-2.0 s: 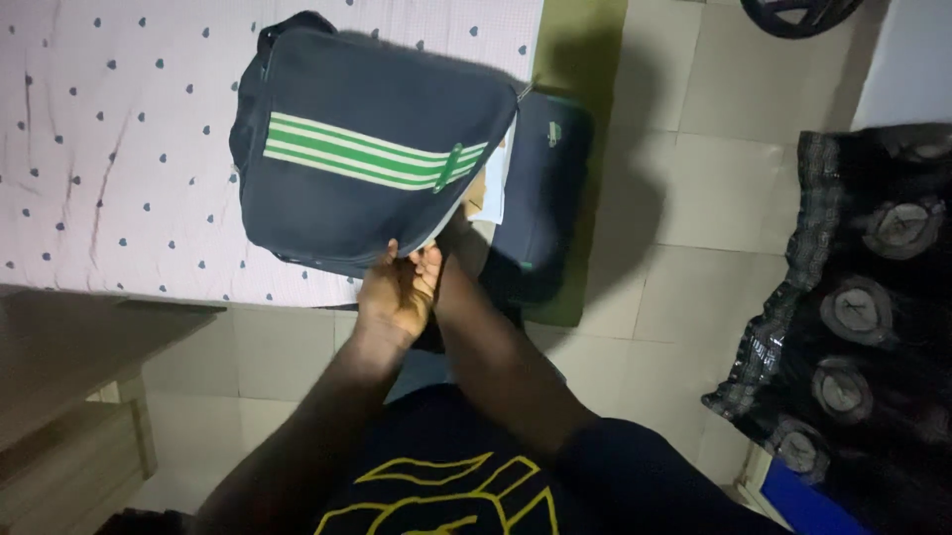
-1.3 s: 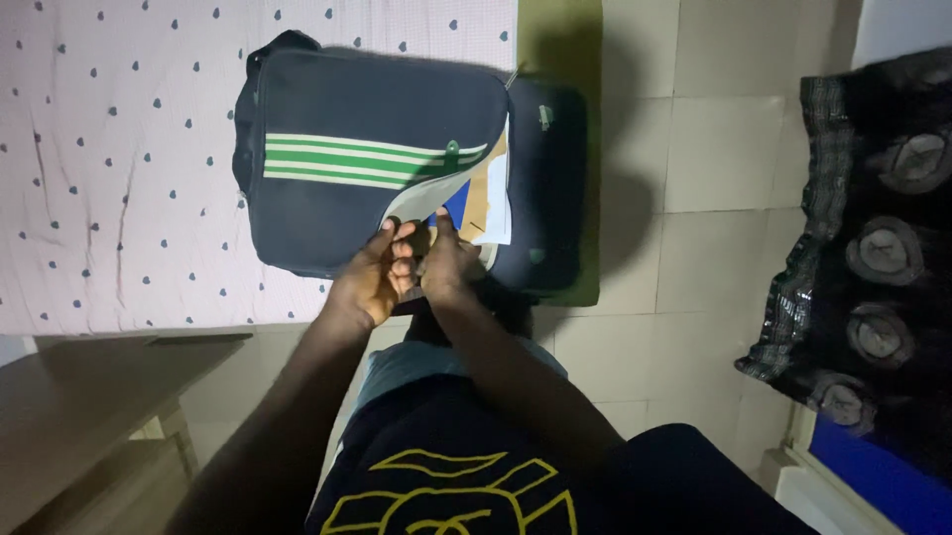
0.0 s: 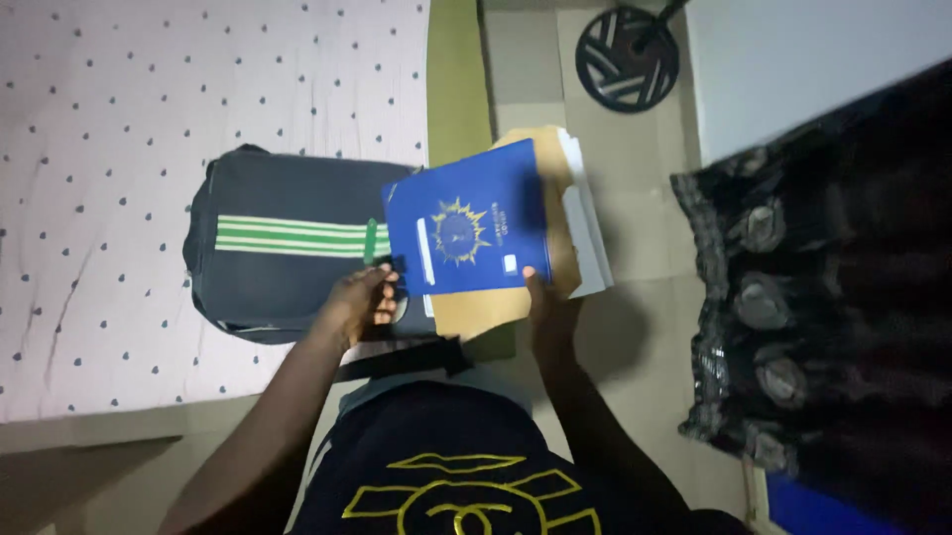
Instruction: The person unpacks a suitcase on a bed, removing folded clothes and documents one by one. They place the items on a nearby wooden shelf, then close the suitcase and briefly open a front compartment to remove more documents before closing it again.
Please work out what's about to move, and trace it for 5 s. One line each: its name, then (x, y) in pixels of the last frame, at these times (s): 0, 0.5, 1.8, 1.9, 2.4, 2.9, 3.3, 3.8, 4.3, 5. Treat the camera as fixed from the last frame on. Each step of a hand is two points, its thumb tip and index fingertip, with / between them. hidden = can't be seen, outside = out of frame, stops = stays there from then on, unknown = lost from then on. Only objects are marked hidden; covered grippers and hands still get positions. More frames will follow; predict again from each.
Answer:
dark suitcase with green stripes: (335, 245) (223, 249) stops
stack of documents with blue certificate cover: (491, 230) (278, 393) outside outside outside outside outside outside outside outside
left hand: (378, 266)/(389, 275) (249, 399)/(202, 311) outside outside outside outside outside outside outside outside
right hand: (530, 272)/(555, 257) (368, 362)/(357, 278) outside outside outside outside outside outside outside outside

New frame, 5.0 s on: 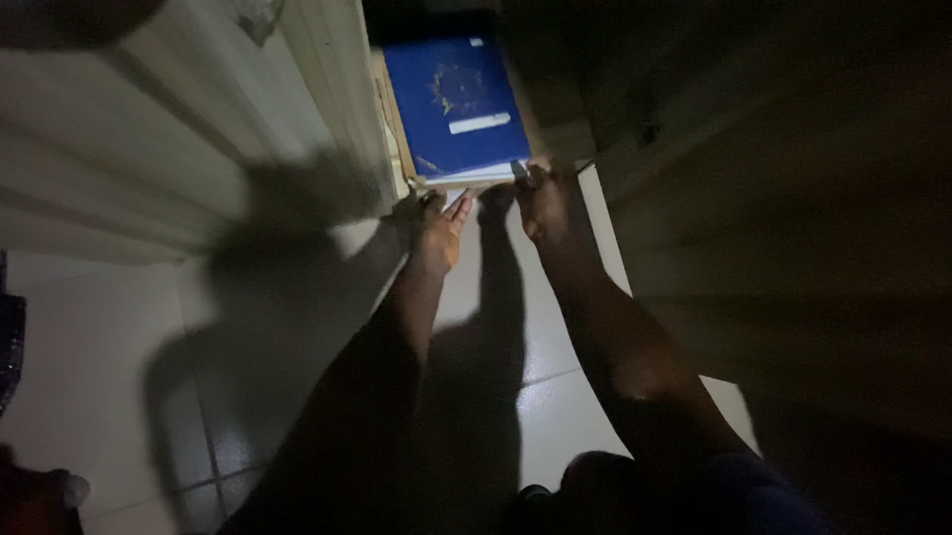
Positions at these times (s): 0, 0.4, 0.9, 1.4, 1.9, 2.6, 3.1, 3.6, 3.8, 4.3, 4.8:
stack of documents with blue certificate cover: (454, 104) (366, 302) (366, 302) (366, 302) (366, 302) (366, 302) hidden hidden hidden hidden hidden
wooden wardrobe door: (803, 223) (803, 223) (803, 223) (803, 223) (803, 223) outside hidden hidden hidden hidden hidden
left hand: (439, 194)/(439, 188) (390, 237)/(399, 217) (284, 489)/(295, 443) unknown
right hand: (533, 206)/(526, 165) (506, 199)/(469, 200) (585, 388)/(532, 371) outside unknown

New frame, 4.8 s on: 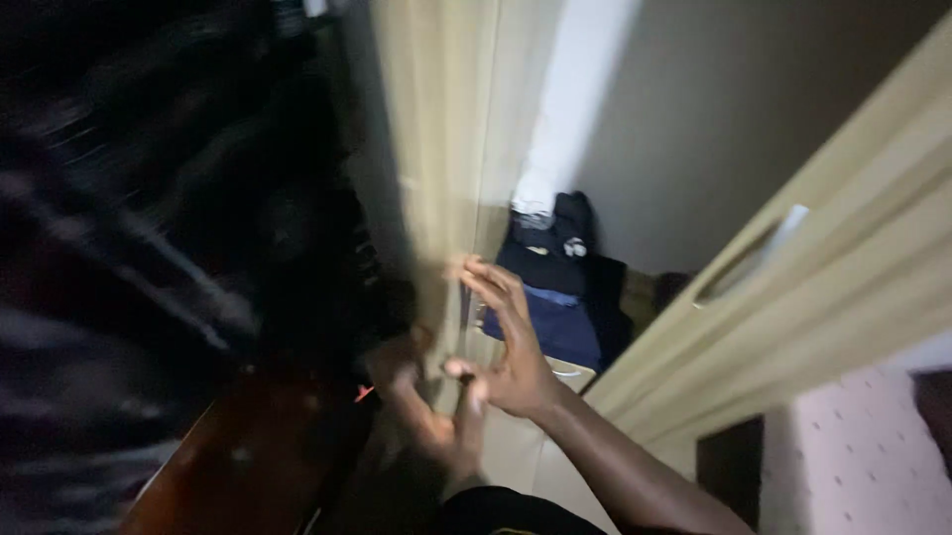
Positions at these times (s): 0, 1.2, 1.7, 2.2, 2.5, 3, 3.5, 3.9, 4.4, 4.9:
wooden wardrobe door: (818, 282) outside outside (601, 421) stops
wooden wardrobe door: (428, 178) (630, 119) (636, 90) (656, 100) (656, 100) (656, 100) (656, 100) hidden hidden hidden
left hand: (472, 394)/(424, 356) (786, 209)/(805, 158) (783, 197)/(805, 147) (781, 202)/(796, 151) (768, 217)/(790, 164) (615, 472)/(624, 409) outside outside outside outside
right hand: (445, 357)/(463, 271) (787, 203)/(839, 160) (789, 186)/(828, 143) (767, 179)/(819, 142) (761, 195)/(821, 150) outside outside outside unknown

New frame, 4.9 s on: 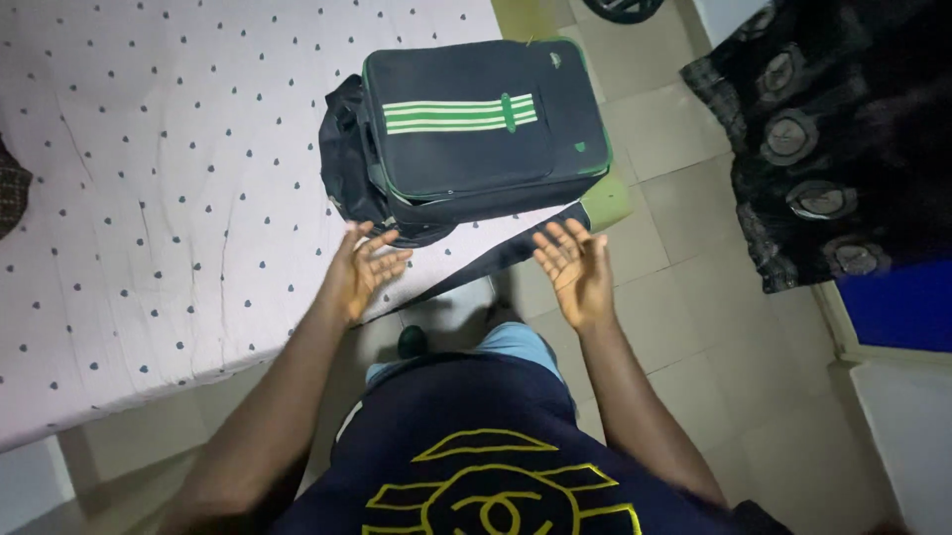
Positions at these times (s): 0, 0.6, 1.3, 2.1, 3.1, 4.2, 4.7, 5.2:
dark suitcase with green stripes: (485, 128) (447, 143) (445, 133) (451, 109) stops
left hand: (359, 229)/(370, 224) (369, 200)/(375, 219) (265, 86)/(296, 83) (217, 73)/(277, 40) (301, 59)/(383, 26) (480, 95)/(477, 34) (438, 106)/(426, 14) outside/(373, 16)
right hand: (604, 238)/(566, 223) (583, 147)/(566, 160) (660, 32)/(617, 58) (629, 22)/(572, 8) (603, 43)/(525, 20) (396, 81)/outside (475, 50)/outside outside/(555, 6)

